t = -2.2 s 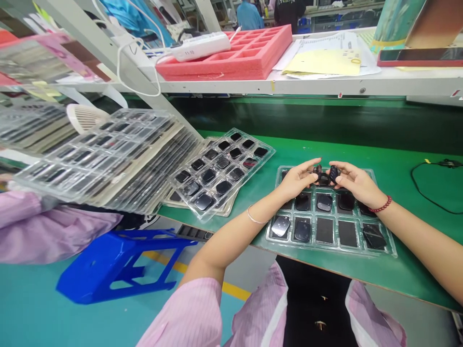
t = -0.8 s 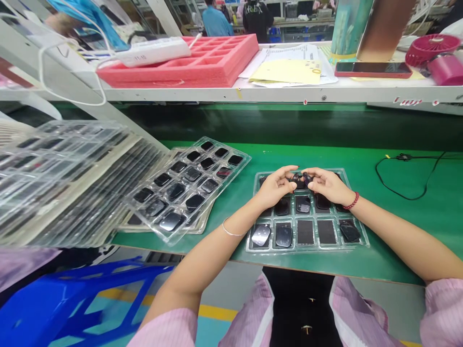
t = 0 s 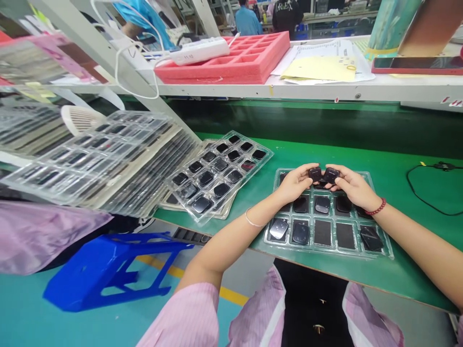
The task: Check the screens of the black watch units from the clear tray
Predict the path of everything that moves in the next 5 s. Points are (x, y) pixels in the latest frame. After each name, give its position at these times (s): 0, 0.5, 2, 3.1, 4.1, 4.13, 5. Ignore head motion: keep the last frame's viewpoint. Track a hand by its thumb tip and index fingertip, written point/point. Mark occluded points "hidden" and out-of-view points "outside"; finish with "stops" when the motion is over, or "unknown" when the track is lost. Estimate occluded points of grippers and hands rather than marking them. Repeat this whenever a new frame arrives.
black square watch unit: (315, 174) (312, 176) (321, 238) (321, 234) stops
black square watch unit: (331, 175) (333, 180) (344, 239) (346, 234) stops
black square watch unit: (371, 238) (371, 238) hidden (370, 238) (337, 171) stops
left hand: (317, 181)/(319, 165) (314, 186)/(319, 169) (331, 230)/(326, 230) (332, 228)/(320, 229) (326, 202)/(310, 219) (325, 201)/(310, 218) (327, 214)/(324, 216)
right hand: (332, 179)/(326, 167) (333, 188)/(324, 172) (342, 235)/(340, 235) (379, 246)/(381, 242) (343, 170)/(332, 161) (343, 170)/(332, 162) (339, 175)/(331, 164)

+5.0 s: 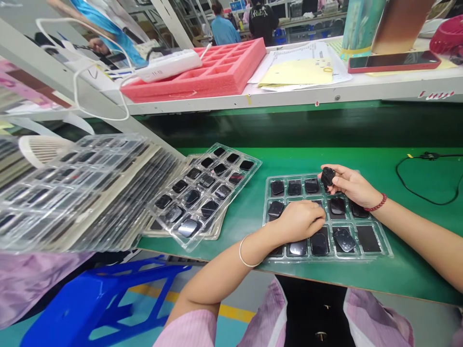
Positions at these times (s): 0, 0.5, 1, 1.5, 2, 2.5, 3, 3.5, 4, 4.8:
right hand: (331, 179)/(322, 167) (331, 174)/(324, 166) (329, 182)/(323, 172) (328, 182)/(322, 177) (326, 182)/(322, 178) (327, 181)/(322, 178) (330, 185)/(322, 173) (330, 188)/(320, 176) (330, 177)/(321, 177) (329, 190)/(321, 173)

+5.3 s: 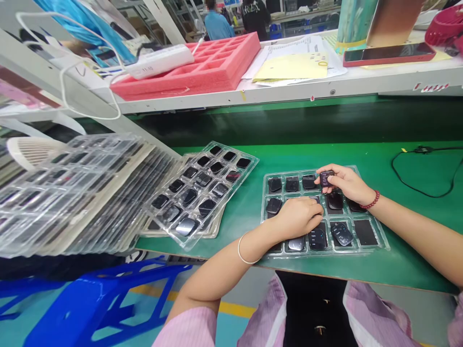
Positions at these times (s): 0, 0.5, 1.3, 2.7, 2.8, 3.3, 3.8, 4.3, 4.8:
right hand: (324, 180)/(316, 174) (325, 180)/(317, 174) (327, 185)/(316, 172) stops

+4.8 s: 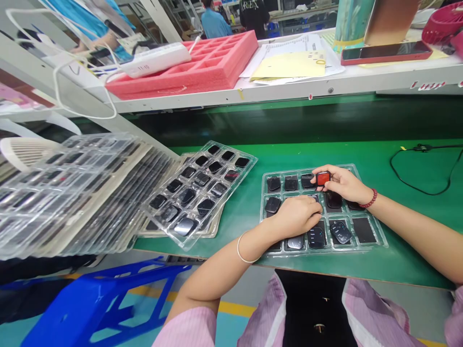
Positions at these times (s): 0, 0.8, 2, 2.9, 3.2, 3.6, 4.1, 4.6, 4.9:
right hand: (324, 187)/(313, 174) (323, 179)/(314, 176) (321, 185)/(315, 176) (322, 187)/(319, 183) (323, 188)/(318, 180) (323, 190)/(315, 177) stops

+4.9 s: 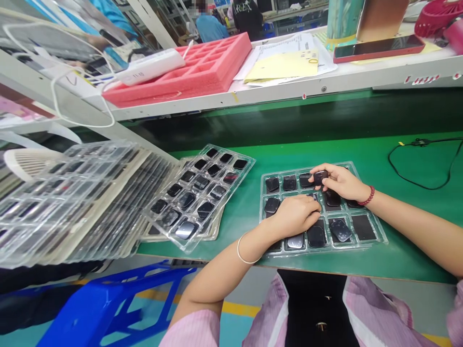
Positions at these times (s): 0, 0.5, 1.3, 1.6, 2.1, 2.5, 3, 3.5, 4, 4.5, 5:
black square watch unit: (320, 177) (320, 170) (321, 165) (334, 152) (322, 169) (321, 174) stops
right hand: (322, 184)/(310, 173) (320, 185)/(311, 160) (324, 165)/(316, 160) (341, 148)/(323, 158) (320, 180)/(314, 162) (320, 183)/(311, 169) (319, 184)/(311, 171) (319, 183)/(310, 171) (320, 184)/(311, 172) stops

